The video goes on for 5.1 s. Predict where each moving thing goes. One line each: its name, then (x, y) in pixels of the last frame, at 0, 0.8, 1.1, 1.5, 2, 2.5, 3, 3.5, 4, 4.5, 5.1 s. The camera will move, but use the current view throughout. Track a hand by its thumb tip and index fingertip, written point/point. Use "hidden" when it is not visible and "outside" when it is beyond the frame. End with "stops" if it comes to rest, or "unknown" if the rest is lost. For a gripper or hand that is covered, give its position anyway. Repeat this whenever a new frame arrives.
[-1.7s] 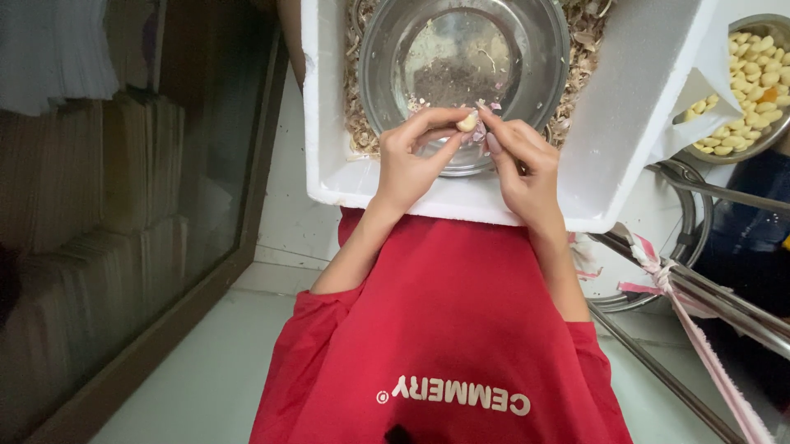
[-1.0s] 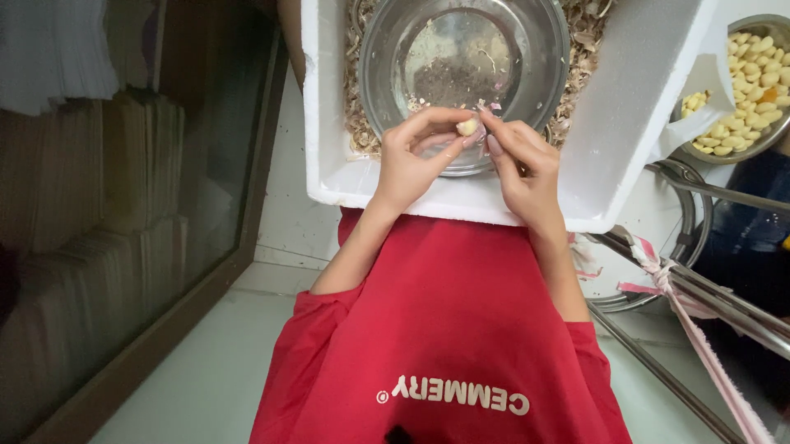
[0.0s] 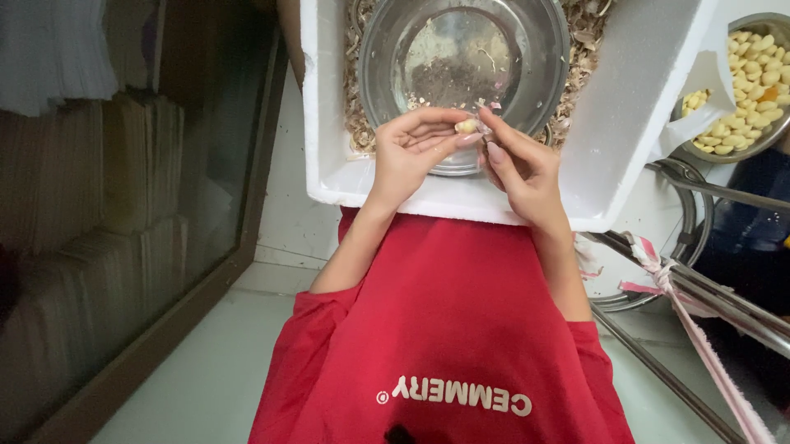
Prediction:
left hand: (468, 141)/(461, 113) (472, 144)/(463, 117) (470, 140)/(465, 113) (467, 129)/(467, 102) (459, 122)/(462, 104) (466, 129)/(463, 106) (460, 126)/(466, 105) (456, 121)/(465, 93) (460, 128)/(469, 112) (473, 147)/(474, 115) (464, 134)/(472, 113)
right hand: (491, 145)/(483, 112) (493, 139)/(482, 115) (498, 137)/(488, 111) (505, 134)/(496, 106) (502, 135)/(495, 107) (487, 149)/(482, 114) (491, 146)/(482, 123) (493, 151)/(493, 114) (488, 148)/(480, 124) (497, 141)/(486, 117) (492, 146)/(487, 114)

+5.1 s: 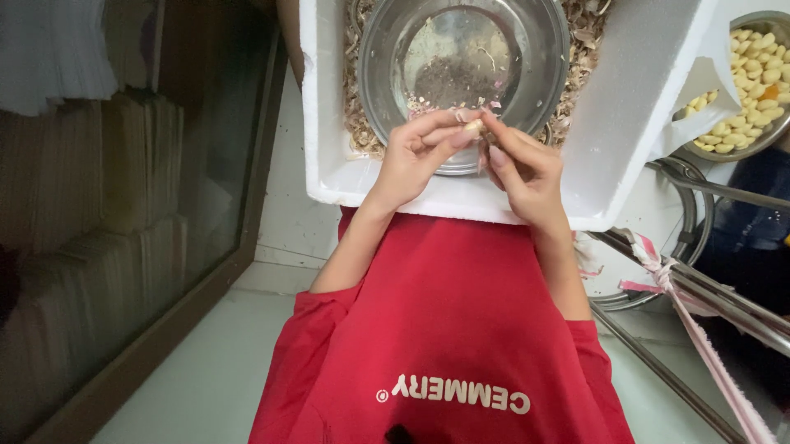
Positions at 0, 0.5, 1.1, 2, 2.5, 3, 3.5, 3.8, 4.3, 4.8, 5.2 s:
left hand: (464, 134)/(472, 112) (466, 132)/(476, 111) (464, 135)/(476, 114) (472, 139)/(479, 115) (476, 148)/(475, 118) (475, 151)/(471, 120) (473, 146)/(470, 115) stops
right hand: (492, 146)/(487, 113) (497, 141)/(487, 117) (494, 144)/(486, 117) (491, 143)/(486, 119) (511, 141)/(501, 114) (492, 145)/(483, 124) (508, 140)/(499, 112) (491, 144)/(484, 114) (499, 137)/(492, 112) (486, 143)/(478, 121) (485, 146)/(478, 122)

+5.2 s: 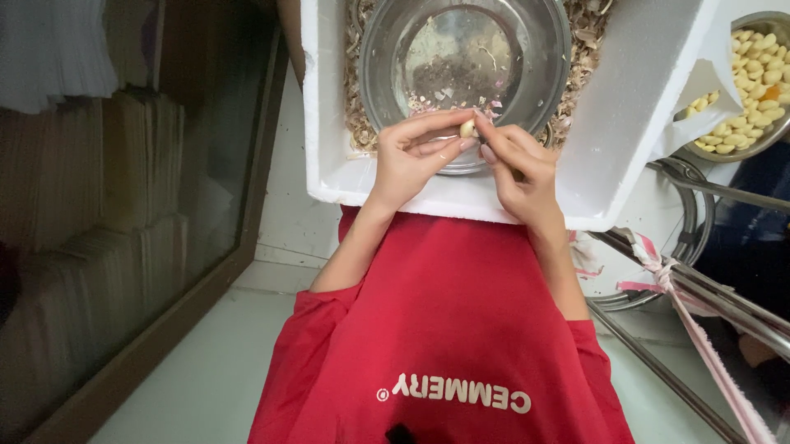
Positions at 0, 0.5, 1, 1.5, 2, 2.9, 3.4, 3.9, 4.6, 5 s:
small knife: (478, 136) (479, 135) (488, 135) (481, 136) (494, 135) (483, 138) (494, 135) (483, 136) stops
right hand: (486, 146)/(479, 122) (484, 146)/(478, 119) (493, 139)/(483, 117) (488, 145)/(479, 125) (500, 138)/(491, 116) (489, 146)/(481, 125) (498, 143)/(492, 115) (490, 144)/(480, 123) stops

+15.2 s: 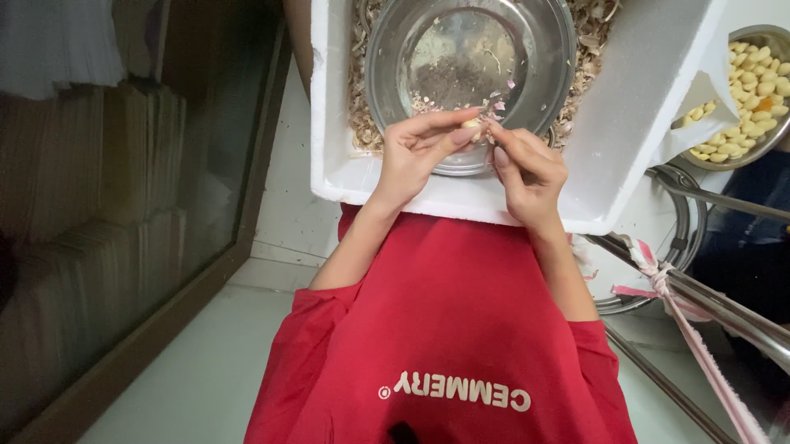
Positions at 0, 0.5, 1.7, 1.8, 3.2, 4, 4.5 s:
garlic clove: (472, 127) (472, 128) (471, 129) (471, 130) (473, 133) (468, 126) (459, 116)
left hand: (467, 132)/(470, 110) (469, 131)/(472, 107) (465, 130)/(468, 109) (466, 132)/(470, 110) (467, 133)/(472, 116) (463, 122)/(471, 98) (454, 116)/(460, 93)

